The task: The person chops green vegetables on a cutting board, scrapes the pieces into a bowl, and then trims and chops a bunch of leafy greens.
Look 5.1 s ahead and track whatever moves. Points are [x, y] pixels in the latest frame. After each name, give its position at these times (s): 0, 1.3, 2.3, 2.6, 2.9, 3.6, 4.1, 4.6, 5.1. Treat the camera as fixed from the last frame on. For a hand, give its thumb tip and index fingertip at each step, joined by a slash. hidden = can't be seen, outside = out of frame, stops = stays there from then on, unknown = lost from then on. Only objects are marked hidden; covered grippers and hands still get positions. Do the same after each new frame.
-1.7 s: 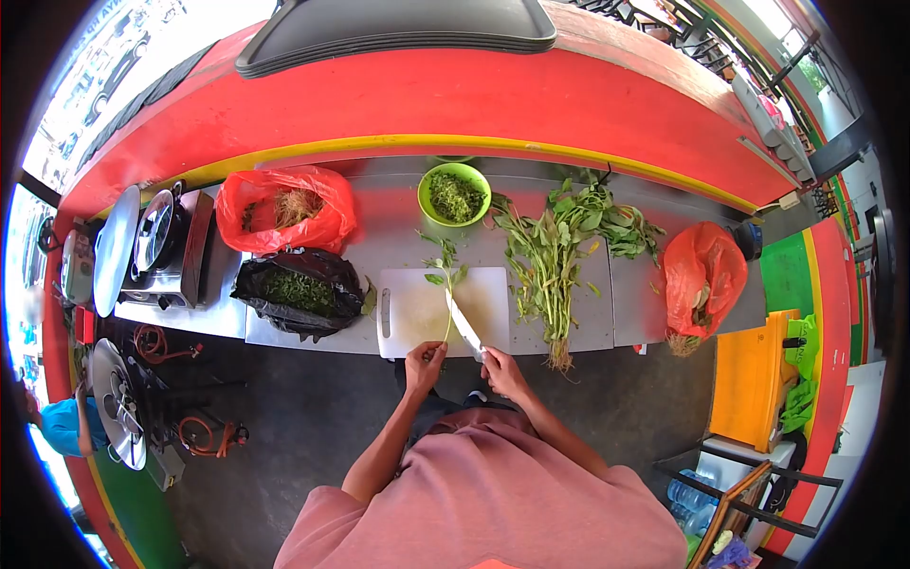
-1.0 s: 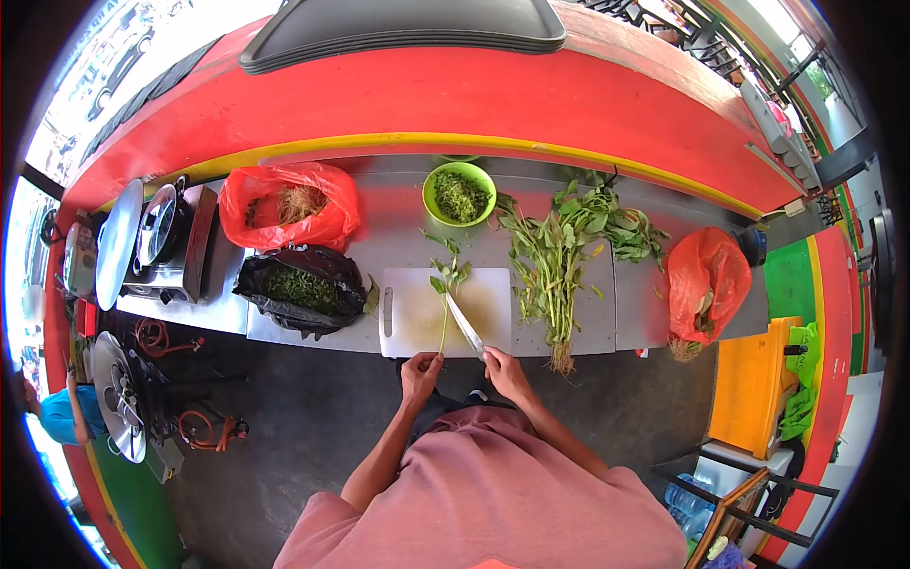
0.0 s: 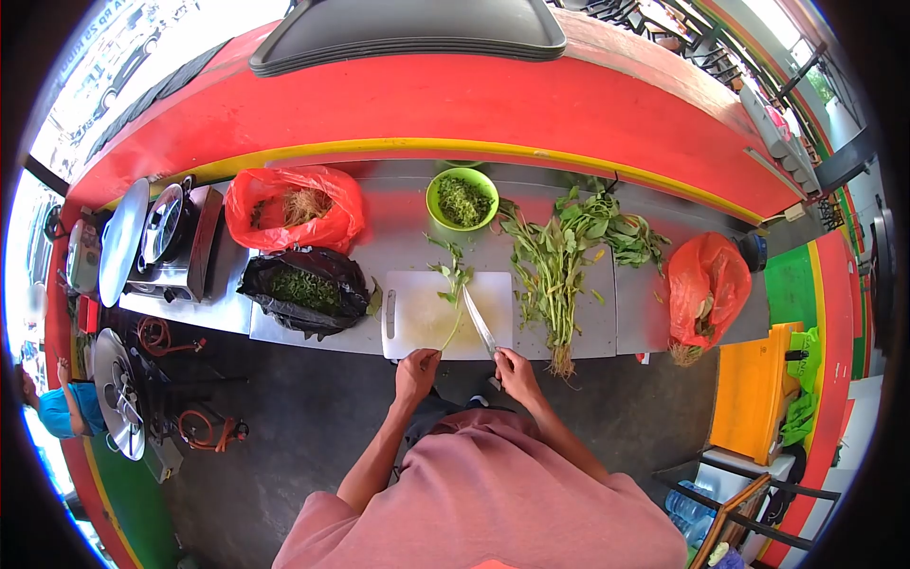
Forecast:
kitchen knife: [481, 324] [461, 333] [491, 316] [472, 308] [478, 304] [459, 276] [460, 284] [460, 278] [475, 281]
long green vegetable stalk: [456, 319] [440, 340] [439, 346] [446, 322] [439, 309] [411, 294] [407, 309] stops
left hand: [437, 351]/[436, 350] [444, 348]/[449, 350] [436, 346]/[434, 343] [451, 312]/[445, 300] [446, 304]/[445, 296] [413, 312]/[408, 306] [444, 301]/[450, 288] [447, 293]/[453, 286] [445, 288]/[457, 289]
right hand: [496, 352]/[495, 349] [479, 355]/[479, 355] [497, 340]/[497, 335] [480, 327]/[483, 317] [484, 331]/[486, 323] [453, 305]/[463, 304] [459, 306]/[468, 304] [459, 299]/[468, 299] [468, 304]/[473, 312]

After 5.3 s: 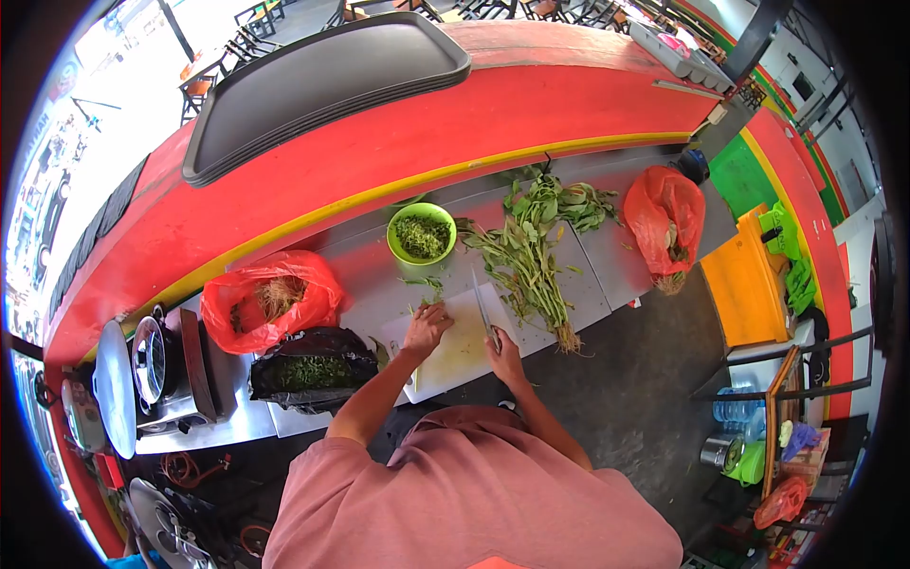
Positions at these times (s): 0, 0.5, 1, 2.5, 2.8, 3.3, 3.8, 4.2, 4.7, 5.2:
kitchen knife: [483, 310] [490, 336] [489, 340] [480, 332] [476, 328] stops
small bunch of green leaves: [429, 307] [456, 332] [459, 332] [465, 333] stops
left hand: [445, 324]/[451, 320] [470, 329]/[471, 325] [470, 330]/[471, 327] [467, 334]/[468, 329] stops
right hand: [484, 335]/[489, 331] [508, 360]/[506, 348] [508, 364]/[506, 351] [492, 352]/[490, 341] [491, 349]/[489, 337] [492, 353]/[490, 342] [486, 347]/[484, 335] [483, 347]/[482, 335] [487, 352]/[486, 341] [482, 347]/[482, 335]

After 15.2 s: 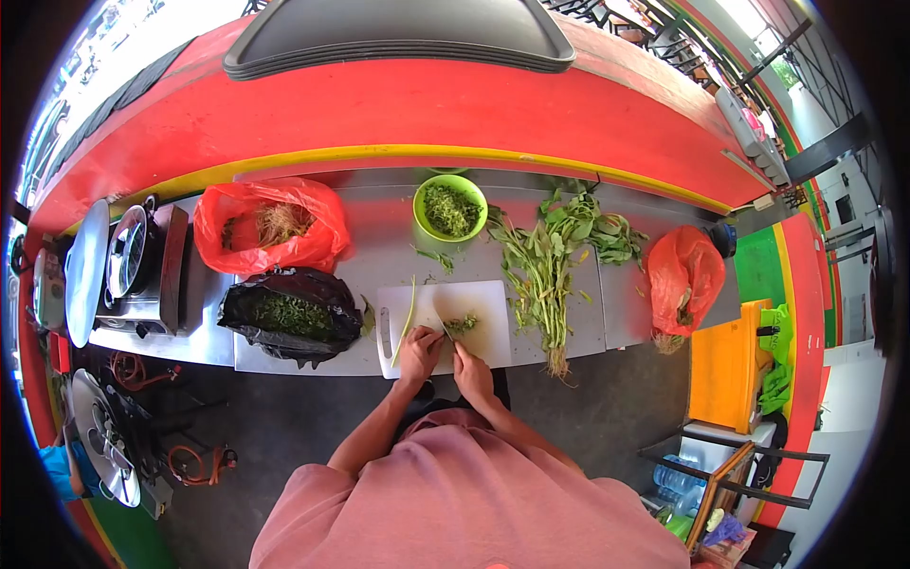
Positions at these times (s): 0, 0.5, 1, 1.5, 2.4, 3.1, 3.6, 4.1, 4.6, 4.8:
kitchen knife: [445, 329] [449, 321] [445, 321] [444, 327] [459, 332] [463, 335] [465, 348] [463, 344] [460, 341] [456, 333]
long green vegetable stalk: [409, 317] [409, 317] [409, 317] [409, 317] [411, 303] [396, 336] [406, 348] stops
left hand: [441, 336]/[441, 330] [442, 332]/[441, 326] [440, 336]/[441, 330] [440, 337]/[440, 332] [417, 297]/[411, 287] [436, 334]/[437, 327] [444, 334]/[449, 327] stops
right hand: [453, 349]/[456, 337] [461, 346]/[462, 338] [455, 346]/[455, 336] [453, 351]/[455, 340] [470, 364]/[472, 354] [477, 364]/[478, 356] [477, 374]/[478, 364] [474, 370]/[475, 359] [468, 364]/[471, 355] [465, 355]/[468, 346]

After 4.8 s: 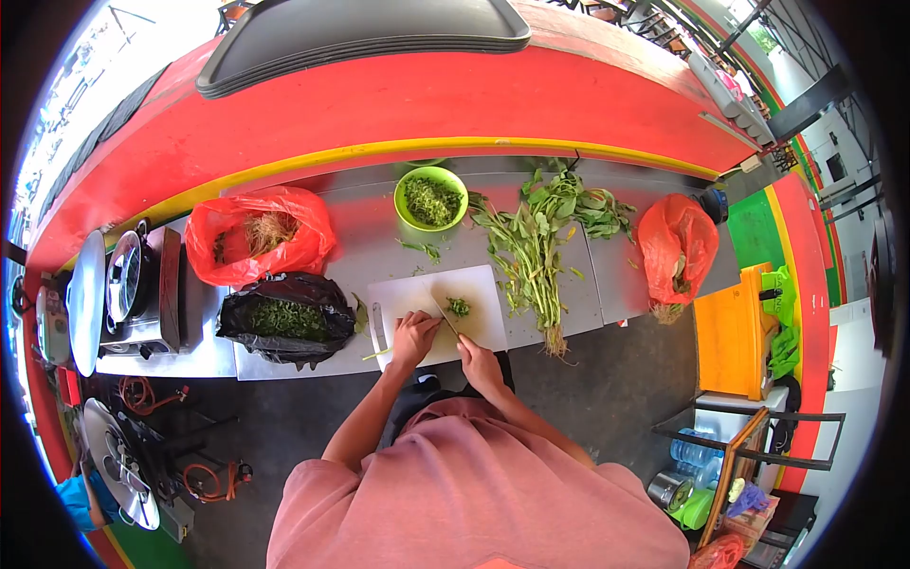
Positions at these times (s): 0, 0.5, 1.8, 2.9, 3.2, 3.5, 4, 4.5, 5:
kitchen knife: [448, 320] [444, 315] [441, 315] [433, 309] [435, 313] [438, 317] [434, 313] [436, 316] [438, 320]

